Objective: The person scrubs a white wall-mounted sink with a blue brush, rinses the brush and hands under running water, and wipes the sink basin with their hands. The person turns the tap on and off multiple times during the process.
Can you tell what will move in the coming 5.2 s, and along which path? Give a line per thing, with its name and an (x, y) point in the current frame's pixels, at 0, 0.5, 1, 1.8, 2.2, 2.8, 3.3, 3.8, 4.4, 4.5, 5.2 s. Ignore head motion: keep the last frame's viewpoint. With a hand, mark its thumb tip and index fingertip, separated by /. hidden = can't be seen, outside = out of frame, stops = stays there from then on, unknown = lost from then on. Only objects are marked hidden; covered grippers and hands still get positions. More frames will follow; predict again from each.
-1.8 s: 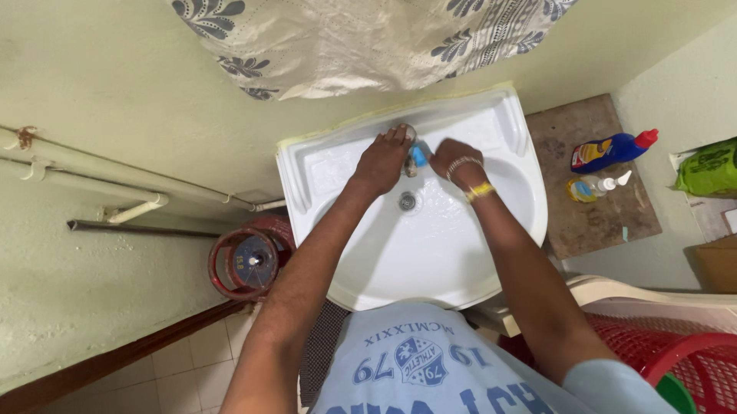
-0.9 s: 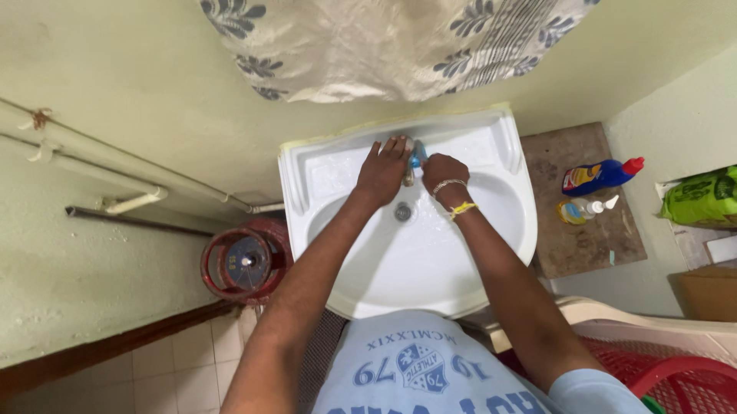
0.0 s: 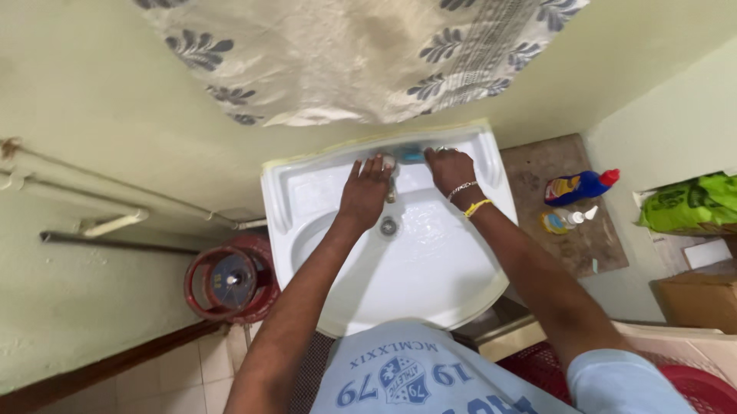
blue scrub brush: (412, 155) (433, 172) (403, 186) (364, 210) (371, 169) (380, 192) (365, 164) (326, 180) (302, 190) (329, 193) (336, 195)
left hand: (380, 188)/(390, 165) (373, 185)/(389, 164) (381, 187)/(392, 164) (377, 222)/(385, 228) (371, 182)/(366, 191) (378, 203)/(377, 215) (348, 185)/(348, 183) (320, 198)/(321, 200) (311, 215)/(316, 220) (327, 209)/(330, 214) (327, 221)/(325, 215)
right hand: (439, 159)/(437, 156) (447, 183)/(455, 191) (414, 189)/(426, 203) (385, 240)/(391, 200) (398, 182)/(383, 168) (398, 187)/(385, 168) (397, 187)/(382, 169) (398, 188)/(385, 168) (398, 187)/(384, 170) (398, 187)/(383, 169) (392, 201)/(391, 189)

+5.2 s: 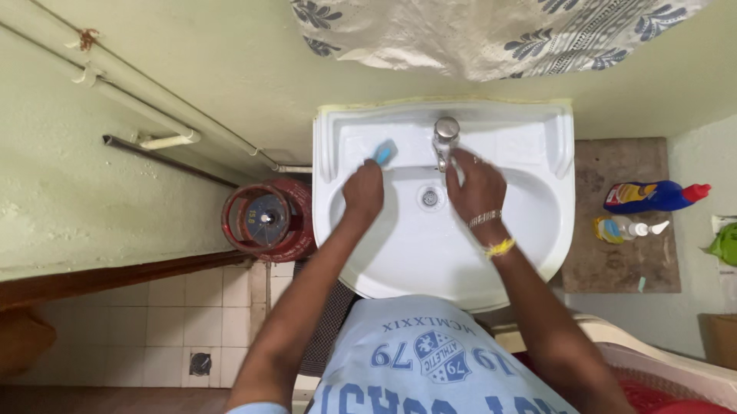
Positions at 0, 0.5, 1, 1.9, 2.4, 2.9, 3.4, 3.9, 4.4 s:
blue scrub brush: (383, 153) (479, 191) hidden hidden hidden (494, 177) (498, 187) (539, 200) (523, 207)
left hand: (369, 178)/(368, 171) (433, 203)/(423, 178) (450, 143)/(447, 132) (438, 145)/(457, 130) (439, 144)/(455, 130) (432, 144)/(456, 131) (433, 142)/(457, 125) (434, 138)/(460, 127) (441, 143)/(458, 130)
right hand: (446, 167)/(447, 155) (470, 202)/(455, 203) (412, 203)/(412, 198) (346, 232)/(349, 231) (359, 207)/(361, 209) (473, 184)/(474, 193) (496, 199)/(494, 205) (538, 210)/(538, 212) (530, 218)/(532, 224)

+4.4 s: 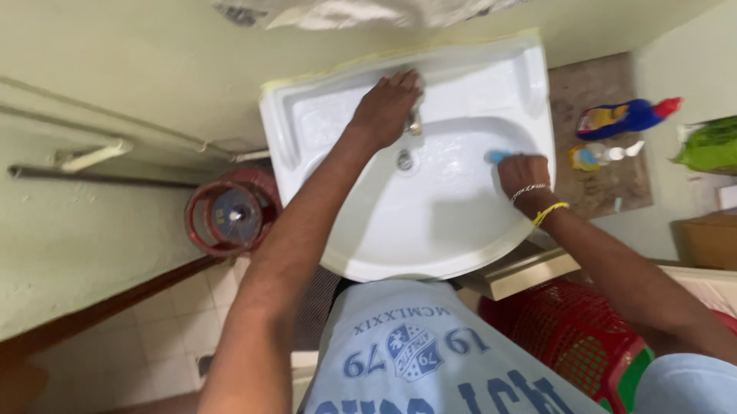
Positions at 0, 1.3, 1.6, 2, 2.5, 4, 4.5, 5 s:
blue scrub brush: (497, 158) hidden (461, 234) (346, 229) (398, 165) (441, 189) (434, 207) (426, 226)
left hand: (402, 106)/(418, 88) (396, 112)/(412, 93) (390, 111)/(412, 88) (397, 110)/(415, 88) (402, 104)/(406, 95) (402, 107)/(406, 82) (401, 109)/(404, 83) (401, 107)/(402, 86)
right hand: (506, 168)/(509, 174) (344, 220)/(348, 222) (450, 230)/(469, 232) (373, 239)/(372, 239) (417, 173)/(417, 171) (445, 195)/(449, 194) (396, 157)/(396, 154) (437, 228)/(431, 225)

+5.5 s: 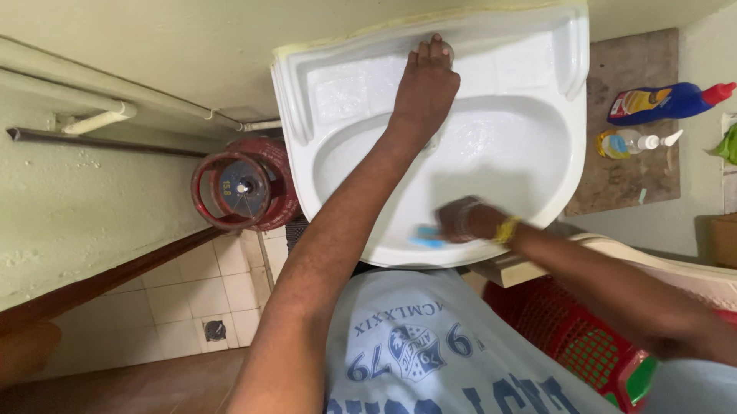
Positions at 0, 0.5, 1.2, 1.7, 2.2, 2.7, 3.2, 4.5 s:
blue scrub brush: (428, 236) (403, 239) (355, 156) (424, 187) (513, 128) (532, 109) (551, 119) (486, 106)
left hand: (434, 83)/(437, 67) (434, 92)/(439, 72) (433, 94)/(438, 66) (440, 87)/(444, 57) (446, 101)/(452, 51) (446, 95)/(459, 46) (447, 97)/(459, 49) (428, 102)/(457, 55)
right hand: (425, 234)/(445, 225) (422, 239)/(432, 237) (376, 172)/(375, 173) (444, 192)/(445, 194) (523, 139)/(525, 151) (523, 116)/(531, 120) (543, 123)/(555, 128) (484, 113)/(488, 118)

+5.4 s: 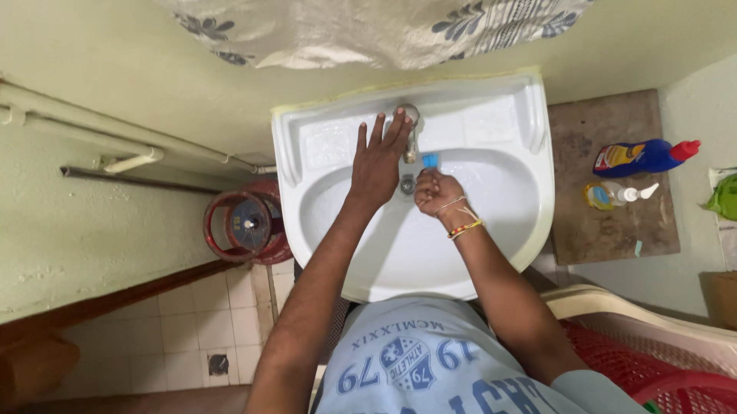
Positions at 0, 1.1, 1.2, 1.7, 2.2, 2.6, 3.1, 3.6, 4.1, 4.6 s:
blue scrub brush: (430, 163) (394, 171) (390, 167) (373, 176) (340, 182) (328, 185) (334, 185) (410, 163) (408, 165) (403, 165)
left hand: (384, 160)/(407, 123) (399, 178)/(404, 185) (395, 178)/(400, 186) (373, 181)/(380, 191) (340, 189)/(348, 193) (338, 194)/(347, 198) (344, 191)/(352, 190) (411, 178)/(418, 180) (415, 177)/(420, 186) (413, 185)/(416, 194)
right hand: (430, 170)/(429, 176) (400, 176)/(400, 178) (394, 174)/(393, 177) (379, 178)/(376, 186) (348, 187)/(345, 190) (338, 193)/(346, 197) (343, 186)/(351, 193) (411, 175)/(408, 180) (416, 177)/(416, 182) (417, 181)/(414, 189)

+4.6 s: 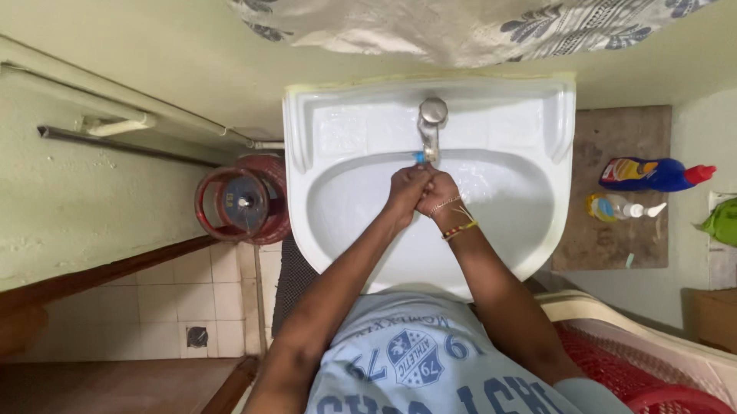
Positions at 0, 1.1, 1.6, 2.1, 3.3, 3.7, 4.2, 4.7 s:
blue scrub brush: (420, 159) (382, 170) (389, 159) (407, 125) (422, 157) (406, 130) (340, 161) (315, 121)
left hand: (431, 182)/(432, 191) (391, 194)/(393, 193) (392, 179)/(399, 186) (398, 158)/(397, 156) (413, 157)/(404, 171) (399, 160)/(398, 161) (338, 179)/(339, 182) (301, 147)/(299, 131)
right hand: (431, 177)/(428, 184) (393, 181)/(386, 192) (393, 197)/(394, 184) (453, 149)/(430, 126) (458, 154)/(430, 129) (458, 152)/(428, 128) (456, 156)/(430, 130) (456, 159)/(432, 130)

